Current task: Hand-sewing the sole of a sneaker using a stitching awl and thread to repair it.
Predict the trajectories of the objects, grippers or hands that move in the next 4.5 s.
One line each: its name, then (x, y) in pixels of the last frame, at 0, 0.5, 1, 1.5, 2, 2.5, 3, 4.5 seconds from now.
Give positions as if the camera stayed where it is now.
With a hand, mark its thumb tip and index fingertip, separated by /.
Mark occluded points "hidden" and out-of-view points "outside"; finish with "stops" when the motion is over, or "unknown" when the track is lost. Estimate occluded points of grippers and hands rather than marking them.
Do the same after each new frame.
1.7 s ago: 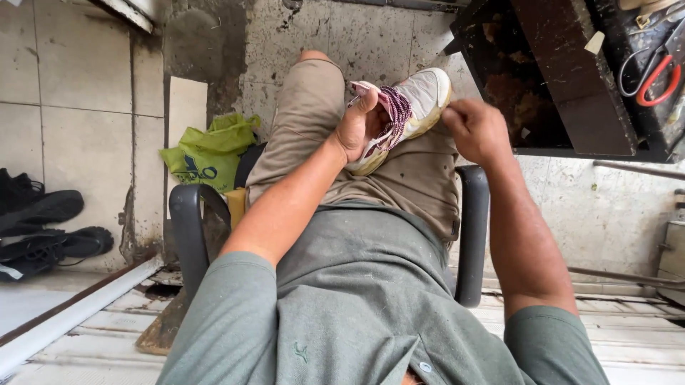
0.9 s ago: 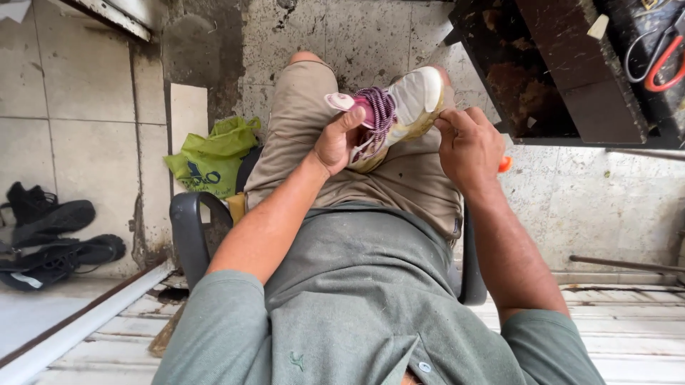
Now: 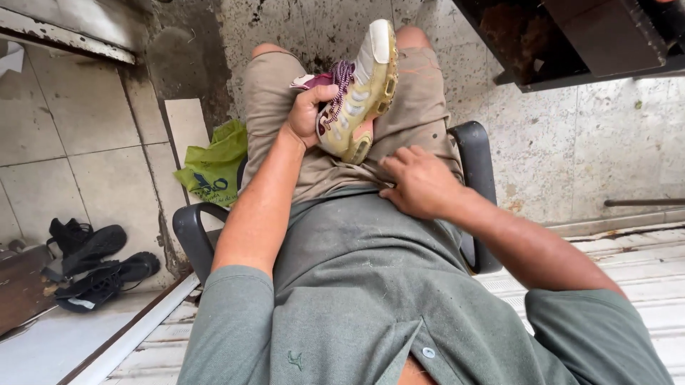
thin stitching thread: hidden (397, 61) hidden hidden hidden (460, 74) (449, 88) hidden
left hand: (336, 92)/(359, 88) (328, 90)/(354, 82) (336, 97)/(356, 88) (339, 98)/(359, 89) (336, 91)/(359, 85) (289, 118)/(271, 114) (185, 160)/(159, 148) (235, 135)/(239, 143)
right hand: (385, 188)/(386, 159) (424, 64)/(439, 63) (426, 128)/(453, 114) (459, 151)/(485, 141) (445, 88)/(445, 43) (520, 74)/(536, 63) (508, 85)/(509, 80) (375, 105)/(405, 70)

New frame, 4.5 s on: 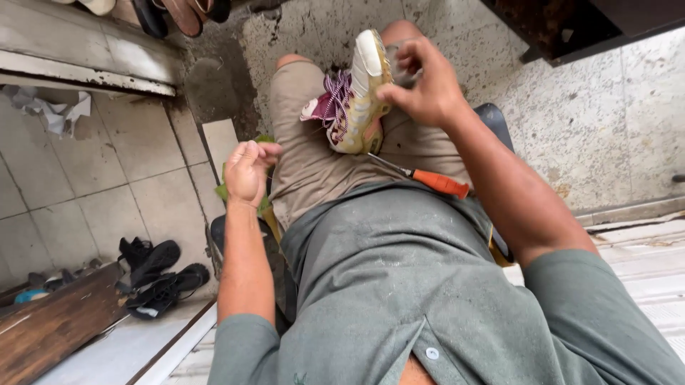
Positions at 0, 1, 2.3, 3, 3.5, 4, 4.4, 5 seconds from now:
white sneaker with purple laces: (360, 96) (366, 91) (369, 108) (374, 97) (374, 87) (368, 85) (366, 85) (359, 86)
orange-handled stitching awl: (424, 178) (428, 133) (428, 175) stops
metal utility knife with yellow tip: hidden hidden hidden hidden (596, 80) (444, 93) (434, 91) (402, 72)
left hand: (254, 144)/(259, 151) (374, 113)/(355, 36) (378, 106)/(374, 50) (374, 93)/(371, 44) (360, 100)/(360, 40) (360, 88)/(342, 49) (351, 71)/(345, 75) (329, 56)/(327, 61)
right hand: (379, 98)/(406, 59) (434, 146)/(429, 125) outside outside (567, 90)/(575, 74) (444, 109)/(437, 94) (438, 101)/(430, 93) (403, 74)/(406, 72)

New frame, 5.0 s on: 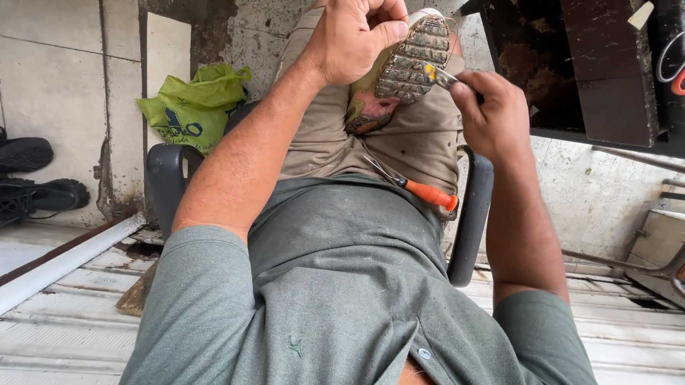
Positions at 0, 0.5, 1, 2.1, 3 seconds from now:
metal utility knife with yellow tip: (454, 82) (458, 63) (470, 54) (538, 149) (513, 156)
left hand: (405, 27)/(402, 31) (411, 32)/(407, 36) (416, 38)/(414, 41) (367, 95)/(381, 56) (385, 111)/(386, 66)
right hand: (457, 86)/(455, 84) (436, 58)/(447, 55) (425, 51)/(453, 54) (530, 155)/(534, 147) (505, 159)/(523, 133)

